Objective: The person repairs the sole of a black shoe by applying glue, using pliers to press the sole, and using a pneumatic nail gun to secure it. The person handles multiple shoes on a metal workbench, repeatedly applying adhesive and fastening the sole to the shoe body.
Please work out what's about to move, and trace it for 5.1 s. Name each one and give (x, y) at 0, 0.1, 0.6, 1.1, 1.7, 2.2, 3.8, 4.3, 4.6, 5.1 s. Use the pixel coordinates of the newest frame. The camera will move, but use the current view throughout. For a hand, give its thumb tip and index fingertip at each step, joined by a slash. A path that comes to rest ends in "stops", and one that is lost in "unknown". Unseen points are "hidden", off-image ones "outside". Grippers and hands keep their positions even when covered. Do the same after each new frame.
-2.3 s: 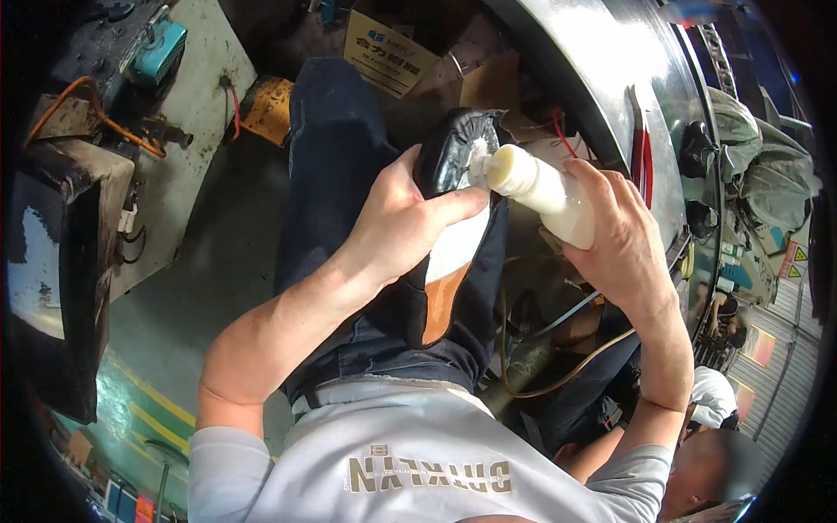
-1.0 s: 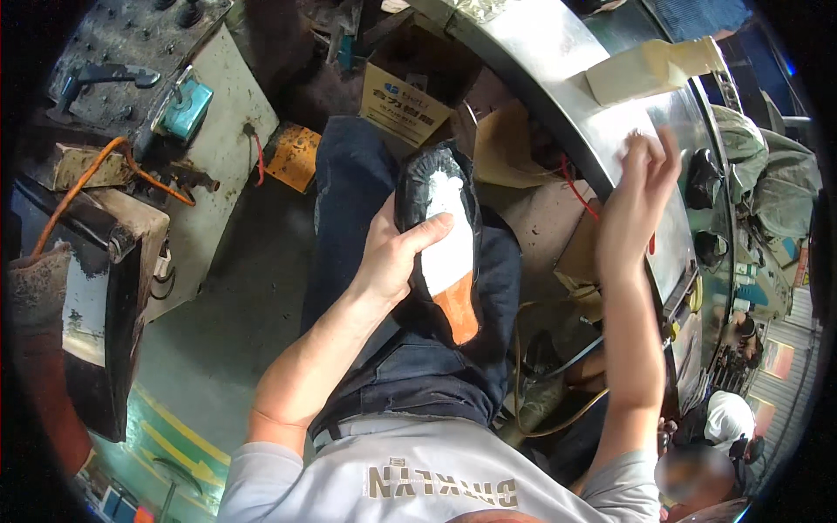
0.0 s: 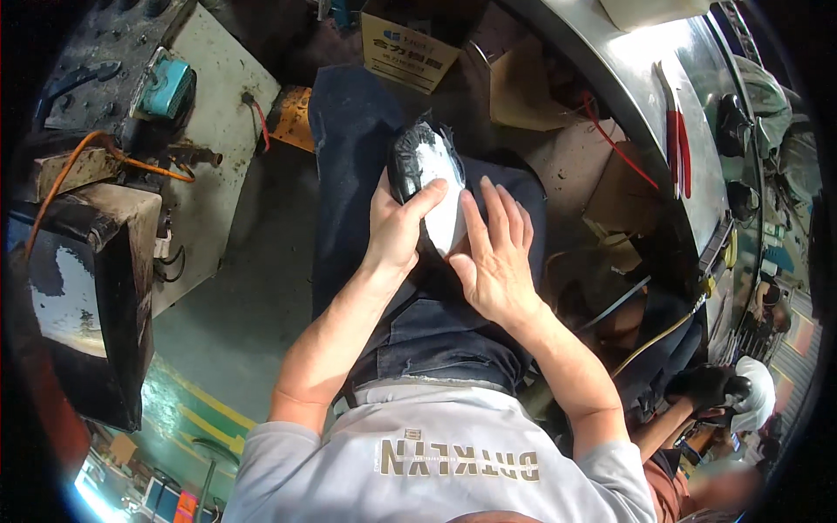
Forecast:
black shoe with white and tan insole: (432, 194) (427, 194) (424, 216) (417, 223) (416, 226) (415, 223) (431, 226) stops
red-handled lasting pliers: (675, 128) (675, 128) (675, 128) (671, 129) (455, 285) (446, 263) (447, 267) (441, 267) (452, 269) (450, 264)
left hand: (439, 183)/(427, 158) (440, 184)/(428, 161) (387, 178)/(402, 168) (409, 220)/(387, 180) (402, 210)/(386, 183) (403, 202)/(382, 181) (416, 210)/(385, 165) (427, 192)/(397, 181) (425, 193)/(399, 182) (427, 199)/(396, 188)
right hand: (447, 257)/(465, 195) (443, 237)/(461, 176) (515, 227)/(546, 175) (673, 146)/(672, 141) (447, 299)/(433, 286) (444, 266)/(431, 283) (443, 286)/(452, 285) (436, 284)/(438, 273) (447, 284)/(447, 287) (445, 286)/(454, 285)

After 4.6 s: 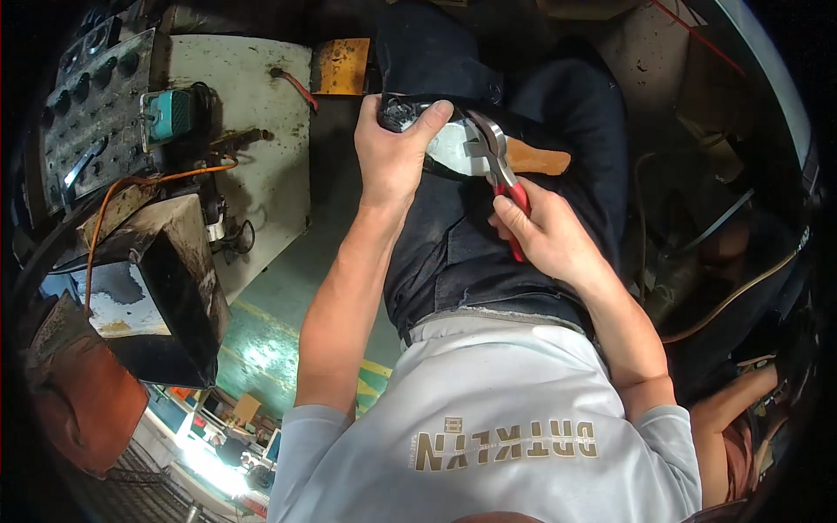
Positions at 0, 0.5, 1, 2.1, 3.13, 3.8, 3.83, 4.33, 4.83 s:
black shoe with white and tan insole: (468, 141) (469, 141) (467, 149) (465, 157) (441, 159) (446, 166) (451, 164) (469, 163) (501, 183)
red-handled lasting pliers: (505, 186) (505, 179) (561, 199) hidden hidden hidden hidden hidden (789, 133)
left hand: (447, 105)/(418, 100) (451, 111)/(417, 107) (435, 121)/(403, 110) (431, 138)/(397, 128) (447, 156)/(411, 133) (429, 158)/(402, 134) (427, 159)/(402, 134) (433, 188)/(433, 126) (486, 219)/(475, 187)
right hand: (498, 203)/(505, 207) (503, 206)/(514, 203) (568, 232)/(565, 207) unknown

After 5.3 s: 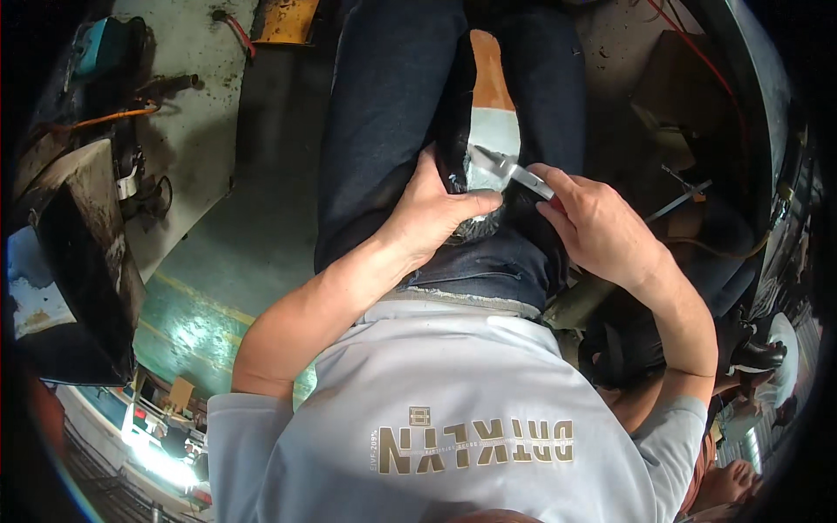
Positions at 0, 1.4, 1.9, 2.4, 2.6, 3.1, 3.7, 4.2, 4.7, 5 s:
black shoe with white and tan insole: (487, 137) (470, 138) (468, 133) (478, 130) (481, 128) (482, 125) (477, 132) (440, 120) (402, 107) (405, 108)
red-handled lasting pliers: (534, 183) hidden hidden hidden hidden hidden hidden hidden hidden (784, 172)
yellow pneumatic nail gun: hidden hidden (794, 132) (733, 162) (582, 134) (556, 157) hidden hidden hidden hidden
left hand: (498, 195)/(472, 144) (458, 151)/(434, 134) (466, 154)/(418, 141) (479, 154)/(431, 140) (485, 157)/(434, 133) (497, 164)/(444, 133) (483, 172)/(449, 132) (430, 165)/(412, 126) (364, 112)/(388, 51) (387, 144)/(367, 34)

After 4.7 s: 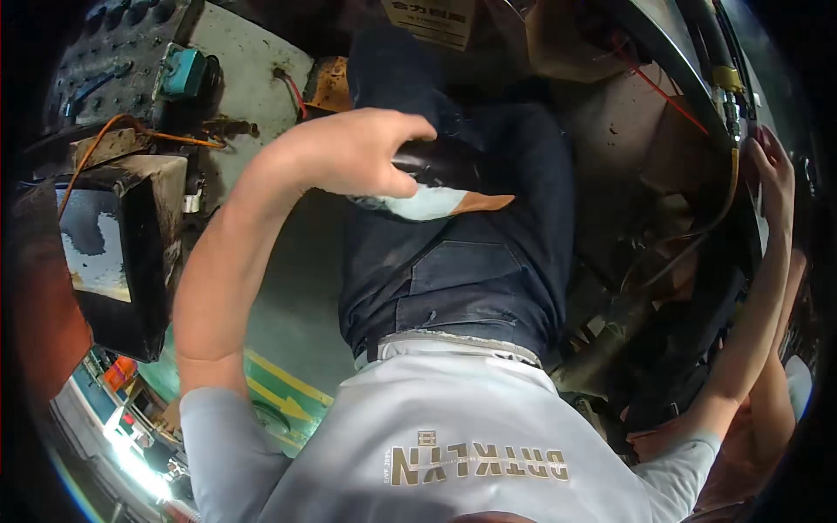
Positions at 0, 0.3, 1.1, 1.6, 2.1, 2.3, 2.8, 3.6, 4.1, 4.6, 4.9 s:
black shoe with white and tan insole: (429, 183) (431, 185) (440, 138) (452, 137) (439, 144) (429, 154) (429, 158) (468, 181) (482, 129) (500, 113) (507, 111)
red-handled lasting pliers: hidden (776, 212) (486, 185) (484, 178) (465, 179) (458, 181) (472, 183) (486, 236) (520, 164) (535, 152) (541, 148)
left hand: (401, 184)/(422, 137) (415, 210)/(408, 125) (429, 120)/(423, 97) (434, 116)/(436, 90) (427, 136)/(425, 100) (422, 152)/(417, 106) (432, 162)/(430, 114) (458, 229)/(456, 156) (479, 132)/(484, 92) (498, 113)/(504, 88) (503, 105)/(514, 82)
right hand: (754, 140)/(752, 126) (788, 187)/(783, 170) (494, 210)/(471, 200) (489, 188)/(465, 187) (473, 209)/(455, 204) (471, 218)/(455, 214) (489, 224)/(503, 217) (495, 284)/(498, 253) (518, 216)/(525, 196) (523, 201)/(531, 177) (527, 184)/(537, 168)

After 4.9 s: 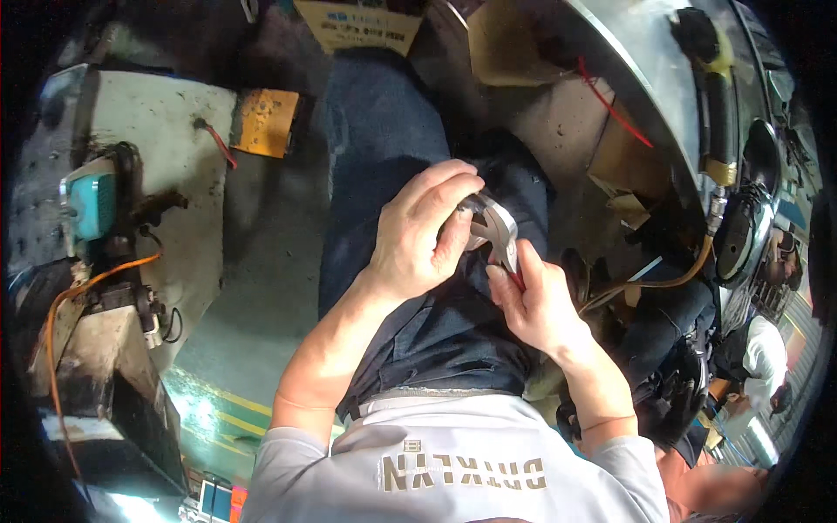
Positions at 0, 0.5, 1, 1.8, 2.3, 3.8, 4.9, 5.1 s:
black shoe with white and tan insole: (468, 216) (470, 217) (471, 218) (474, 229) (470, 233) stops
red-handled lasting pliers: (507, 261) (501, 262) (487, 255) (487, 270) (477, 263) (602, 275) (533, 258) (529, 263)
right hand: (488, 275)/(498, 257) (488, 279)/(489, 264) (468, 268)/(480, 252) (477, 289)/(489, 271) (480, 276)/(472, 275) (589, 291)/(573, 249) (541, 272)/(521, 234) (526, 282)/(516, 251)

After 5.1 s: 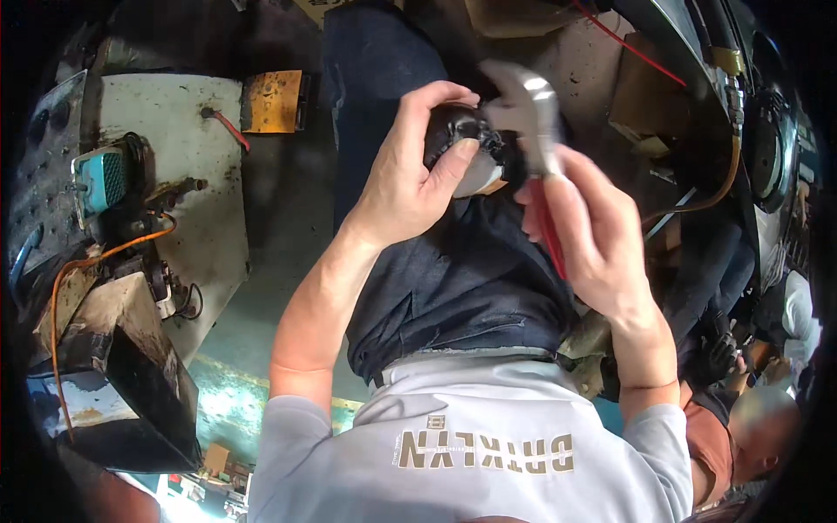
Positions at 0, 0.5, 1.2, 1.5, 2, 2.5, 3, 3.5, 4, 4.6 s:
black shoe with white and tan insole: (468, 149) (477, 155) (477, 152) (475, 153) (476, 155) (477, 153) (483, 149) (489, 151) (484, 151) (473, 146)
red-handled lasting pliers: (543, 167) (505, 226) (517, 245) (511, 231) (517, 218) (524, 218) (515, 192) (508, 201) (501, 204) (486, 193)
left hand: (481, 148)/(463, 92) (443, 144)/(485, 109) (452, 140)/(484, 104) (458, 139)/(487, 104) (455, 137)/(482, 100) (455, 136)/(484, 100) (474, 152)/(484, 104) (464, 146)/(494, 104) (471, 127)/(481, 99) (466, 114)/(480, 95)
right hand: (543, 188)/(527, 158) (496, 256)/(484, 219) (548, 236)/(482, 226) (510, 246)/(479, 230) (502, 242)/(489, 213) (506, 247)/(503, 206) (503, 203)/(508, 176) (507, 218)/(511, 186) (497, 229)/(502, 184) (502, 214)/(498, 195)

